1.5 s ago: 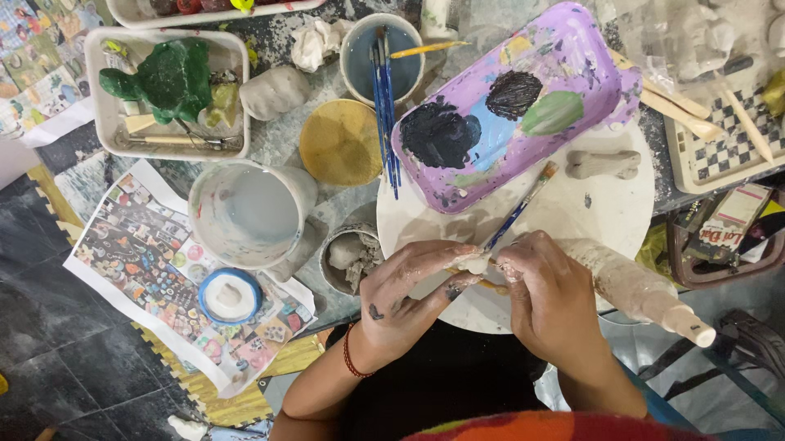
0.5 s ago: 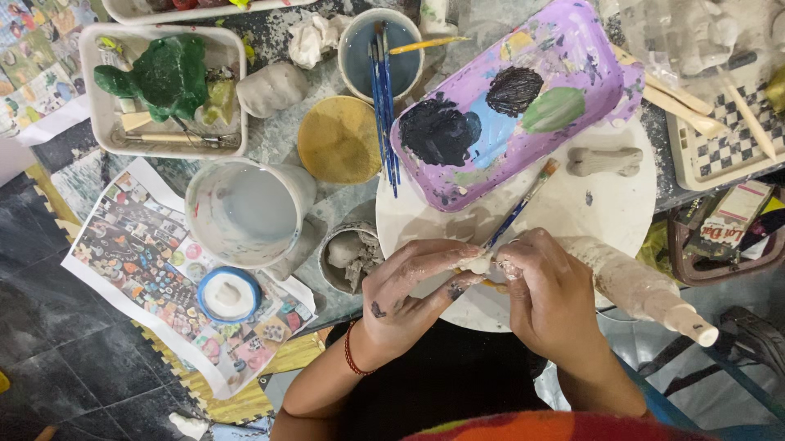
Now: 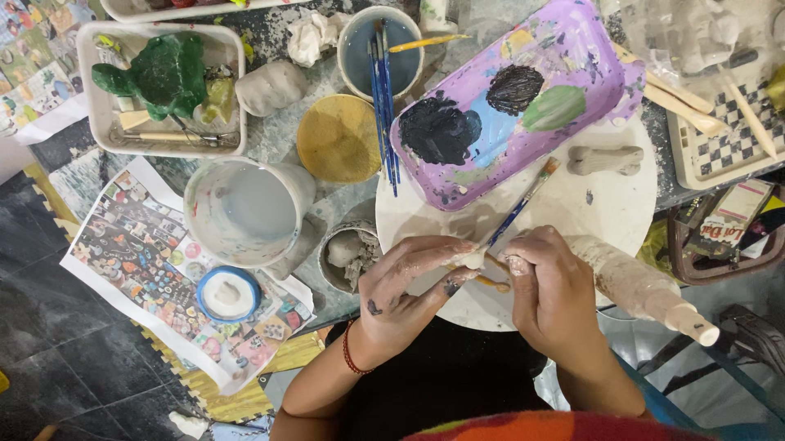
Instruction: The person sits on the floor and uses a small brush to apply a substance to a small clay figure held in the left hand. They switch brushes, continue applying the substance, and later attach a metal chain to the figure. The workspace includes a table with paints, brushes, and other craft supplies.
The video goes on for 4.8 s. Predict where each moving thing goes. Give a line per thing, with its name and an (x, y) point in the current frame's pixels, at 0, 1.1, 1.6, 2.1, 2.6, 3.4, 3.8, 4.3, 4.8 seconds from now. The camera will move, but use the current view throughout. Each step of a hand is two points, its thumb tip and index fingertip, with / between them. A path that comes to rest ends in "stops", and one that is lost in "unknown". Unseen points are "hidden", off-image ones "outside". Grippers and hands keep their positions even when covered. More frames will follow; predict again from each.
small clay figure: (470, 260) hidden hidden hidden hidden hidden (481, 275) (510, 249) hidden
metal keychain with ring: hidden hidden hidden hidden (484, 321) (517, 282) (558, 260) (532, 237) (525, 229)
left hand: (465, 275)/(457, 246) (441, 258)/(442, 227) (464, 279)/(467, 252) (460, 291)/(473, 266) (469, 309)/(472, 296) (470, 275)/(471, 268) (500, 267)/(505, 255) (517, 251)/(521, 235) (511, 245)/(515, 228)
right hand: (511, 255)/(512, 247) (501, 264)/(499, 234) (481, 279)/(482, 260) (474, 301)/(482, 290) (501, 338)/(523, 335) (584, 321)/(601, 303) (631, 270)/(603, 263) (547, 263)/(531, 224) (543, 238)/(537, 219)

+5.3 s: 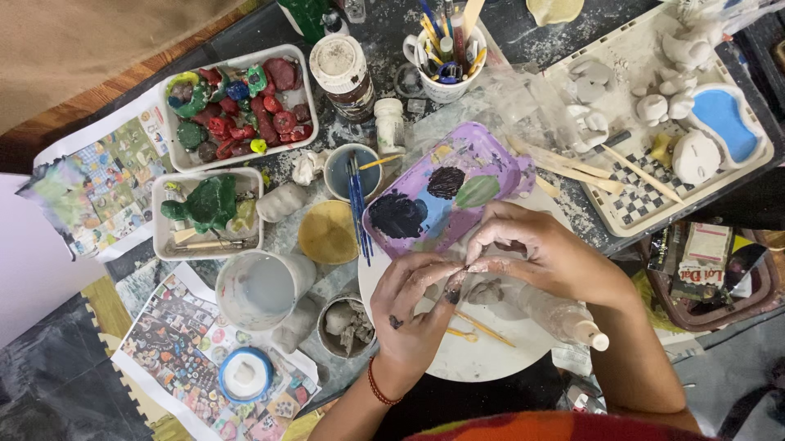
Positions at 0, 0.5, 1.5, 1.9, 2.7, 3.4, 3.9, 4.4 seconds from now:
left hand: (448, 291)/(451, 266) (453, 285)/(447, 265) (418, 324)/(397, 286) (410, 325)/(396, 282) (423, 323)/(404, 296) (427, 321)/(402, 295) (427, 320)/(407, 297) (424, 323)/(408, 299)
right hand: (483, 274)/(473, 258) (479, 277)/(469, 260) (521, 365)/(526, 362) (456, 320)/(451, 306) (455, 313)/(450, 296) stops

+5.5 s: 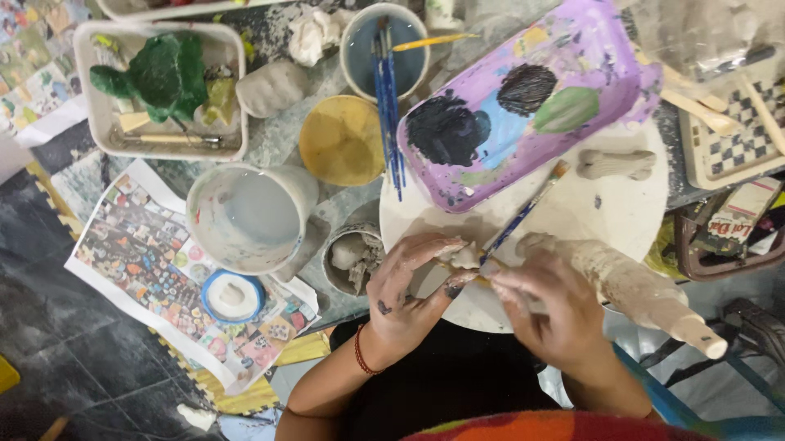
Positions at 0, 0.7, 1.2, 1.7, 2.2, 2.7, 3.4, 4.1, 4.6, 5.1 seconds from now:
small clay figure: (464, 257) (491, 249) (509, 236) (540, 215) (597, 213) (619, 212) (782, 89) outside outside outside
left hand: (468, 276)/(451, 242) (489, 262)/(485, 234) (501, 255)/(500, 222) (525, 234)/(538, 201) (577, 236)/(597, 200) (584, 238)/(640, 205) (580, 225)/(609, 185) (571, 230)/(602, 186) (579, 228)/(602, 183) (569, 227)/(596, 178)
right hand: (498, 285)/(507, 267) (574, 397)/(585, 397) (692, 165)/(699, 156) (675, 158)/(672, 134) (651, 224)/(663, 172) (603, 214)/(617, 180) (781, 99)/outside outside unknown

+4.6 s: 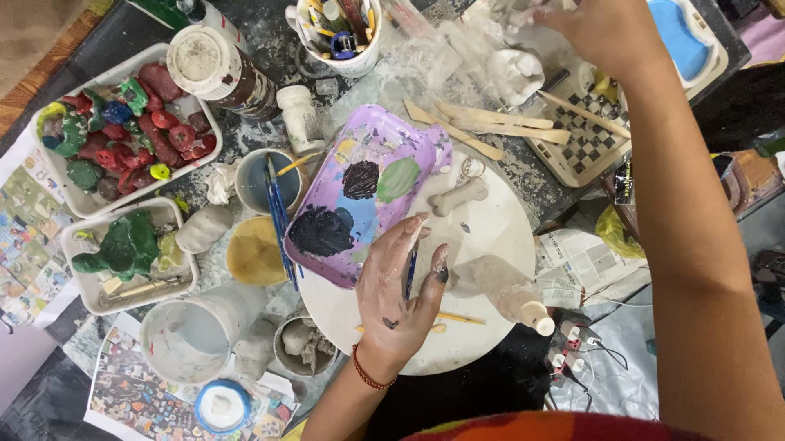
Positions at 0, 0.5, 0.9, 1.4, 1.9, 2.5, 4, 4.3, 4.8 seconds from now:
blue paintbrush with orange bristles: (411, 269) (411, 269) (411, 269) (404, 260) (353, 326) (144, 382) (95, 401) stops
small grey clay lump: hidden hidden hidden hidden hidden (371, 304) (349, 353) (345, 365) (301, 383)
left hand: (442, 254)/(414, 223) (434, 257)/(407, 221) (422, 280)/(406, 231) (407, 266)/(394, 229) (359, 330)/(301, 301) (182, 371)/(165, 350) (341, 379)/(344, 356) (343, 380)/(341, 354) (202, 429)/(228, 338)

